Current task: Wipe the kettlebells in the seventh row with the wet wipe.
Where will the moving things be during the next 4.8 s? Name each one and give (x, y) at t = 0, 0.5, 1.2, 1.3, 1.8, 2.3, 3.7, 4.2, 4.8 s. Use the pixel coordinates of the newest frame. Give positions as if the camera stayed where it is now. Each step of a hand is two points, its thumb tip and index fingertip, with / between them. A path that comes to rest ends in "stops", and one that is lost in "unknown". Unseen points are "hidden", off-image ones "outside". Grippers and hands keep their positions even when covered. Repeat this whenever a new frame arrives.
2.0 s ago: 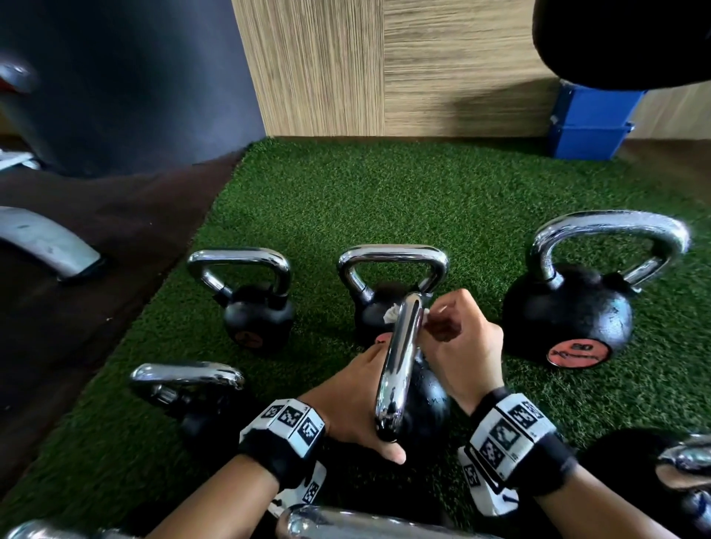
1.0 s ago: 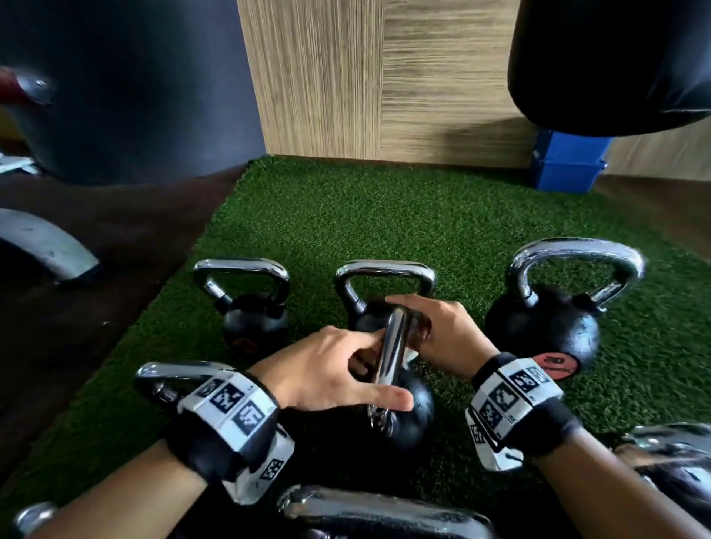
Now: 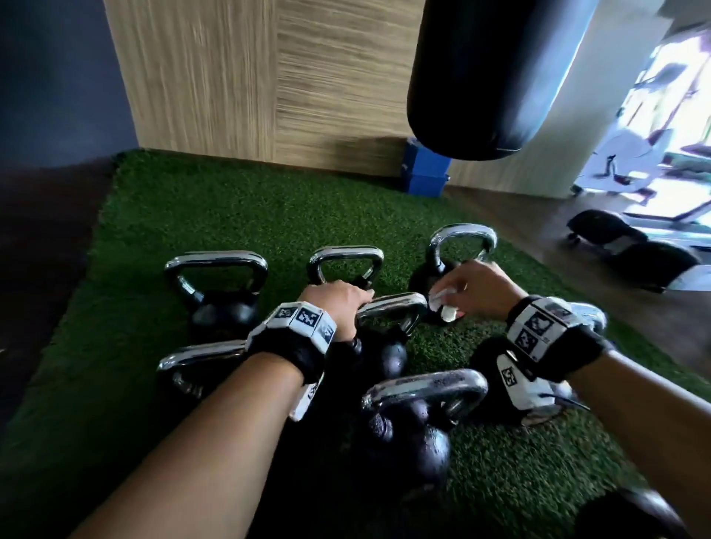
white wet wipe: (443, 307) (469, 343) (460, 375) (455, 373) (451, 395) (458, 391) (492, 429) (502, 377) (455, 384)
black kettlebell with chrome handle: (416, 431) (416, 431) (426, 437) (425, 438) (422, 440) (431, 443) (467, 456) (467, 456) (423, 438)
left hand: (356, 332)/(376, 291) (323, 438)/(346, 404) (430, 457)/(376, 397) (426, 456)/(373, 400) (405, 458)/(368, 402) (410, 459)/(369, 403) (352, 472)/(341, 419) (499, 351)/(487, 337) (459, 394)/(458, 371)
right hand: (440, 297)/(430, 293) (466, 330)/(455, 328) (461, 373)/(454, 362) (456, 370)/(444, 358) (464, 407)/(440, 402) (471, 385)/(453, 391) (491, 428)/(488, 420) (513, 392)/(529, 354) (465, 421)/(462, 392)

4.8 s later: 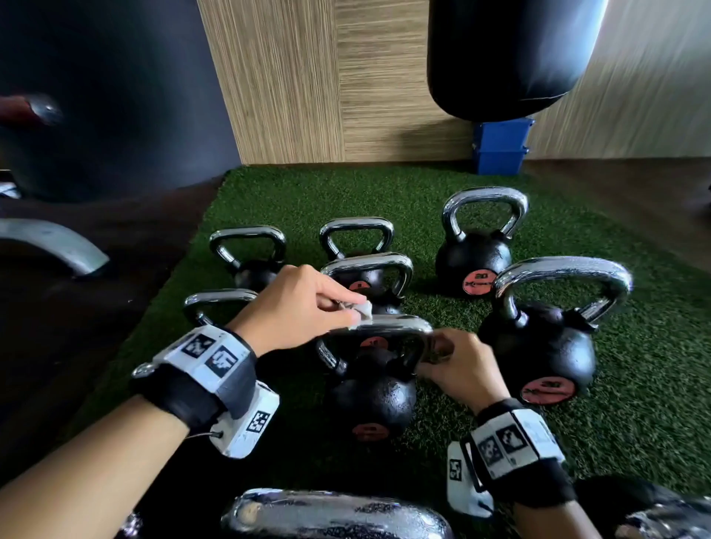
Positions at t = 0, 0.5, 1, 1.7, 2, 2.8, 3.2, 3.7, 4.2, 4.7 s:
white wet wipe: (361, 311) (352, 314) (313, 323) (323, 376) (329, 359) (353, 308) (355, 307) (361, 330) (375, 395) (370, 403)
left hand: (360, 319)/(369, 301) (358, 319)/(352, 300) (313, 318)/(316, 319) (319, 370)/(323, 371) (327, 351)/(329, 362) (355, 318)/(349, 334) (351, 309)/(360, 314) (362, 328)/(366, 333) (377, 398)/(374, 390) (378, 414)/(370, 403)
right hand: (417, 368)/(422, 342) (392, 366)/(399, 364) (393, 366)/(398, 361) (391, 365)/(397, 360) (413, 408)/(409, 401) (370, 374)/(381, 339) (369, 374)/(383, 339) (370, 375)/(384, 340) (374, 377)/(384, 341) (370, 376)/(378, 342)

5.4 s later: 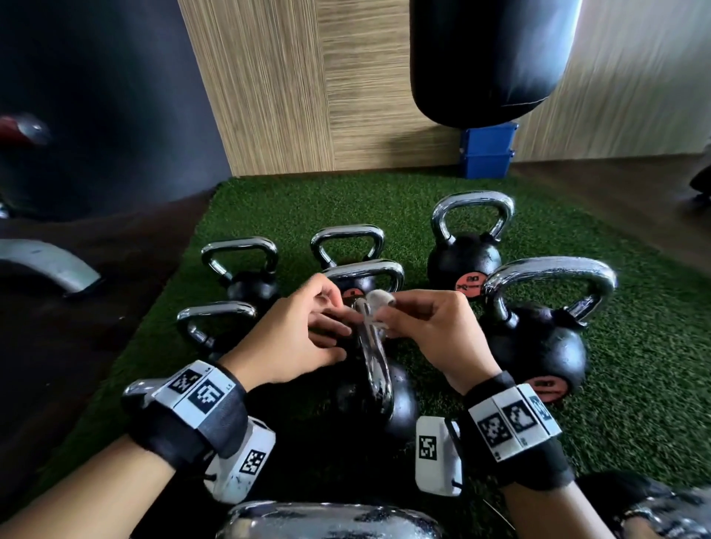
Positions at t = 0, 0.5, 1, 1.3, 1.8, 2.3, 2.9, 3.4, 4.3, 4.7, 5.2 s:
white wet wipe: (379, 303) (394, 335) (384, 338) (388, 314) (375, 311) (368, 331) (361, 398) (358, 382) (354, 353) (369, 332) (384, 319)
black kettlebell with chrome handle: (375, 380) (376, 375) (374, 374) (375, 373) (373, 376) (371, 371) (365, 370) (369, 377) (366, 380) (368, 378) (366, 374)
left hand: (344, 357)/(340, 312) (404, 425)/(373, 352) (372, 435)/(376, 395) (375, 440)/(386, 369) (370, 440)/(369, 385) (368, 423)/(357, 398) (363, 427)/(366, 382) (365, 434)/(365, 402) (363, 438)/(377, 375) (364, 434)/(376, 388) (367, 441)/(375, 378)
right hand: (377, 309)/(379, 301) (392, 338)/(395, 329) (387, 337)/(388, 331) (389, 315)/(385, 313) (387, 316)/(373, 304) (368, 330)/(366, 329) (363, 393)/(360, 386) (364, 390)/(351, 396) (351, 366)/(369, 351) (370, 342)/(383, 334) (374, 327)/(387, 328)

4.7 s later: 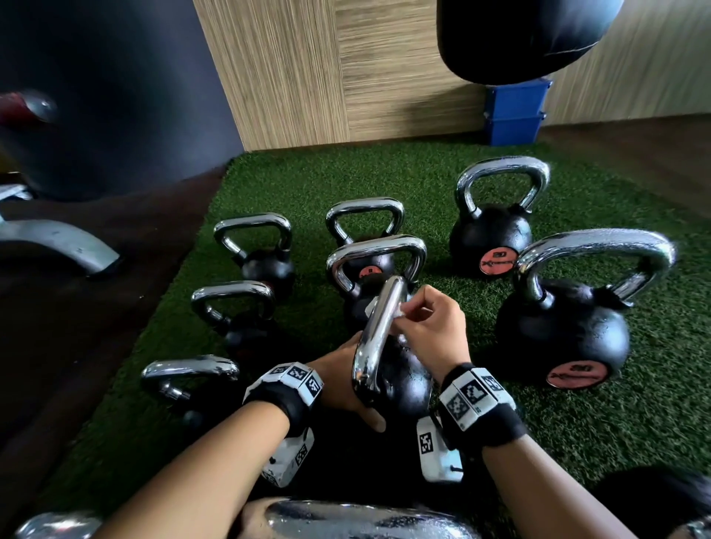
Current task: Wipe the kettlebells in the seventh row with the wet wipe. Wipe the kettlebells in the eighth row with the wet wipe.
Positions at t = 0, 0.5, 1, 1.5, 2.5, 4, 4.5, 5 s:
white wet wipe: (389, 313) (406, 299) hidden hidden (432, 331) outside outside outside
black kettlebell with chrome handle: (389, 362) (387, 359) (385, 355) (390, 365) (381, 390) (379, 398) stops
black kettlebell with chrome handle: (355, 522) (355, 522) (355, 522) (355, 522) (355, 522) outside outside outside
left hand: (384, 418)/(397, 371) (388, 427)/(396, 360) (354, 370)/(368, 350) (384, 381)/(364, 341) (316, 336)/(363, 292) outside/(334, 490) outside/(332, 492) outside
right hand: (390, 324)/(405, 316) (394, 307)/(408, 309) (387, 309)/(405, 313) (404, 312)/(384, 278) (435, 336)/(441, 331) outside outside outside

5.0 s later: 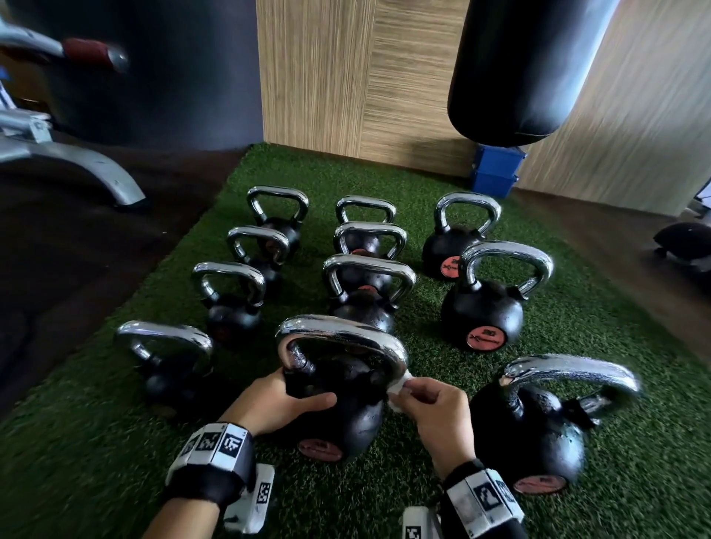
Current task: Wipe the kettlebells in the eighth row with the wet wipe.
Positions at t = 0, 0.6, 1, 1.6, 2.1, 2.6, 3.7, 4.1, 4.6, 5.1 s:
white wet wipe: (398, 390) (369, 339) (355, 326) (313, 320) (292, 322) (284, 364) (328, 315) (343, 298) (347, 301) (337, 346)
left hand: (339, 400)/(314, 385) (352, 324)/(372, 335) (343, 320)/(347, 300) (303, 317)/(317, 300) (275, 324)/(288, 304) (276, 370)/(274, 350) (340, 337)/(340, 330) (340, 310)/(349, 307) (337, 303)/(343, 293) (330, 351)/(334, 341)
right hand: (390, 397)/(395, 391) (367, 343)/(380, 331) (384, 337)/(385, 299) (357, 384)/(371, 381) (359, 384)/(371, 387) (356, 389)/(374, 384) (362, 375)/(365, 350) (349, 366)/(361, 347) stops

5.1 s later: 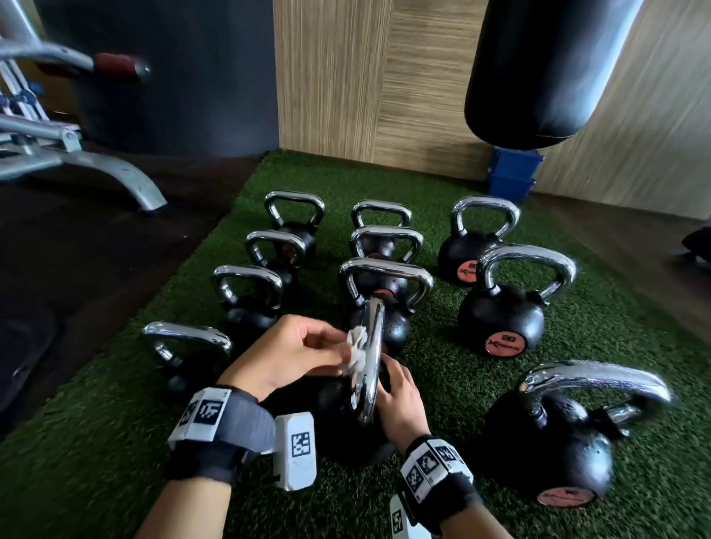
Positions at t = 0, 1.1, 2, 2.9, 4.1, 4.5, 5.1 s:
white wet wipe: (357, 349) (332, 335) (398, 330) (391, 325) (370, 392) (370, 399) hidden
left hand: (350, 353)/(353, 343) (321, 340)/(330, 323) (373, 464)/(345, 351) (364, 432)/(360, 351) stops
right hand: (368, 370)/(378, 350) (392, 323)/(390, 311) (393, 336)/(406, 320) (383, 318)/(385, 307) (363, 410)/(367, 387) (363, 406)/(358, 388) (356, 391)/(349, 396)

